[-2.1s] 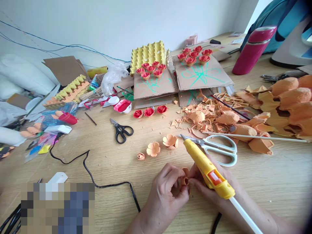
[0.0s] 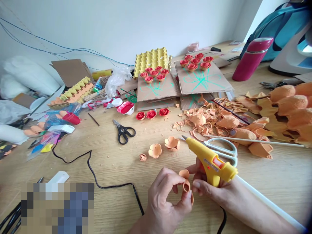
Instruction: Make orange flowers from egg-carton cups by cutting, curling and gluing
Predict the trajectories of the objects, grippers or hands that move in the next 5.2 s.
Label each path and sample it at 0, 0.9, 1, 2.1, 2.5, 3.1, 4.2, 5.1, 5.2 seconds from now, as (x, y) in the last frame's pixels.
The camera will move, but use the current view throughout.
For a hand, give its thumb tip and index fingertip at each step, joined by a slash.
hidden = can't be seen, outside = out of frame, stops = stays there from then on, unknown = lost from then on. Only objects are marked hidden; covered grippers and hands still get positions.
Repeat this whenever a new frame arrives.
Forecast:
yellow hot glue gun: (212, 163) (211, 162) (211, 162) (211, 161) (210, 161) (212, 159) (218, 174) (231, 174) (233, 170)
orange egg-carton flower with rolled center and two loose petals: (187, 185) (189, 186) (189, 187) (190, 186) (190, 187) (189, 188) (181, 178) (187, 188) (188, 181)
left hand: (184, 187)/(187, 187) (186, 189)/(192, 185) (186, 189)/(192, 185) (189, 191)/(192, 182) (187, 191)/(191, 184) (186, 189)/(187, 187) (179, 182)/(180, 175) (182, 183)/(185, 190) (182, 181)/(182, 189)
right hand: (193, 179)/(190, 174) (193, 180)/(190, 182) (194, 181)/(191, 183) (193, 184)/(191, 182) (194, 184)/(192, 181) (194, 179)/(188, 181) (196, 181)/(193, 176) (201, 185)/(199, 189) (200, 178)/(201, 183)

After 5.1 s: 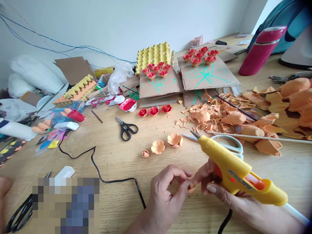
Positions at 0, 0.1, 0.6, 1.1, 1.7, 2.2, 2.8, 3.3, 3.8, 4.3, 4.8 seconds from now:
yellow hot glue gun: (237, 171) (239, 166) (211, 159) (218, 157) (223, 156) (224, 155) (224, 155) (224, 155) (223, 156) (221, 159) (221, 157)
orange egg-carton flower with rolled center and two loose petals: (191, 184) (192, 177) (197, 187) (197, 184) (197, 178) (198, 177) (199, 177) (199, 177) (198, 179) (195, 182) (194, 183)
left hand: (185, 179)/(188, 186) (185, 177)/(185, 184) (189, 186)/(189, 191) (182, 180)/(181, 185) (160, 160)/(161, 160) (174, 169)/(172, 173) (172, 165)/(171, 168) (169, 163)/(171, 168) (183, 179)/(181, 163) (193, 191)/(198, 180) (197, 193)/(201, 182)
right hand: (205, 181)/(203, 185) (204, 174)/(205, 179) (196, 182)/(196, 178) (199, 183)/(201, 177) (197, 177)/(206, 173) (200, 174)/(203, 175) (201, 173)/(201, 173) (200, 173)/(203, 174) (201, 177)/(203, 174) (196, 180)/(199, 178) (198, 174)/(199, 172)

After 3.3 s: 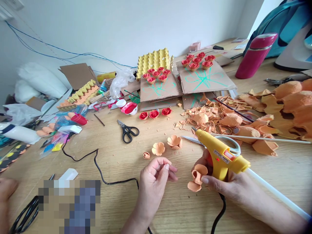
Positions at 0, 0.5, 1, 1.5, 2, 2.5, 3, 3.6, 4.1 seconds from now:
yellow hot glue gun: (220, 155) (219, 156) (218, 158) (217, 157) (216, 163) (218, 172) (214, 169) (209, 166) (216, 164)
orange egg-carton flower with rolled center and two loose petals: (197, 177) (196, 178) (194, 181) (193, 182) (193, 185) (186, 178) (186, 175) (188, 176) (189, 176)
left hand: (169, 164)/(171, 168) (182, 179)/(180, 164) (192, 190)/(196, 179) (196, 193)/(199, 181) (194, 192)/(197, 184) (181, 183)/(187, 181) (181, 180)/(188, 174) (183, 180)/(190, 175) (184, 180)/(192, 177)
right hand: (198, 172)/(201, 174) (198, 176)/(202, 173) (194, 179)/(197, 177) (196, 173)/(197, 172) (196, 176)/(197, 172) (201, 176)/(199, 174) unknown

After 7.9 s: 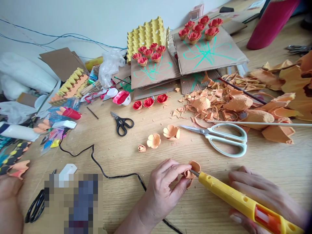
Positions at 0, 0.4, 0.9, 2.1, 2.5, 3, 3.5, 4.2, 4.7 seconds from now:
yellow hot glue gun: (247, 205) (248, 205) (247, 207) hidden (256, 135) (233, 137) (236, 138) stops
orange egg-carton flower with rolled center and two loose petals: (191, 172) (191, 172) (191, 172) (175, 162) (174, 162) (177, 168) (187, 180) (190, 183) (191, 182)
left hand: (188, 177)/(193, 170) (187, 176)/(193, 170) (186, 177)/(193, 169) (170, 167)/(177, 165) (169, 166)/(171, 165) (171, 173)/(174, 174) (183, 186)/(187, 187) (185, 185)/(192, 185) (186, 185)/(194, 187)
right hand: (229, 209)/(228, 202) (231, 209)/(228, 202) (227, 208)/(233, 208) unknown

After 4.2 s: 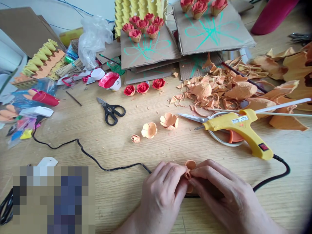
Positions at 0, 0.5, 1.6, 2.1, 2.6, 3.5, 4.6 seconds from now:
orange egg-carton flower with rolled center and two loose petals: (189, 173) (190, 172) (184, 171) (179, 168) (179, 167) (179, 166) (178, 175)
left hand: (182, 176)/(190, 176) (184, 176)/(192, 177) (179, 176)/(186, 179) (174, 172)/(180, 175) (172, 170)/(178, 174) (171, 171)/(178, 175) (175, 175)/(182, 175)

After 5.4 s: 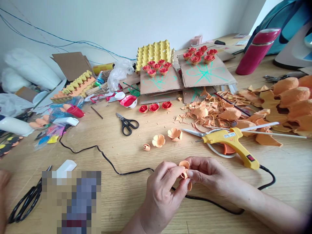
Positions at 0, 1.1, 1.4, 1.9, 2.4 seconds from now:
left hand: (183, 176)/(187, 172) (173, 172)/(177, 168) (168, 167)/(172, 178) (196, 191)/(186, 160) (193, 185)/(185, 171)
right hand: (184, 172)/(180, 179) (185, 167)/(183, 168) (187, 167)/(184, 168) (189, 168)/(183, 170) (189, 175)/(183, 176)

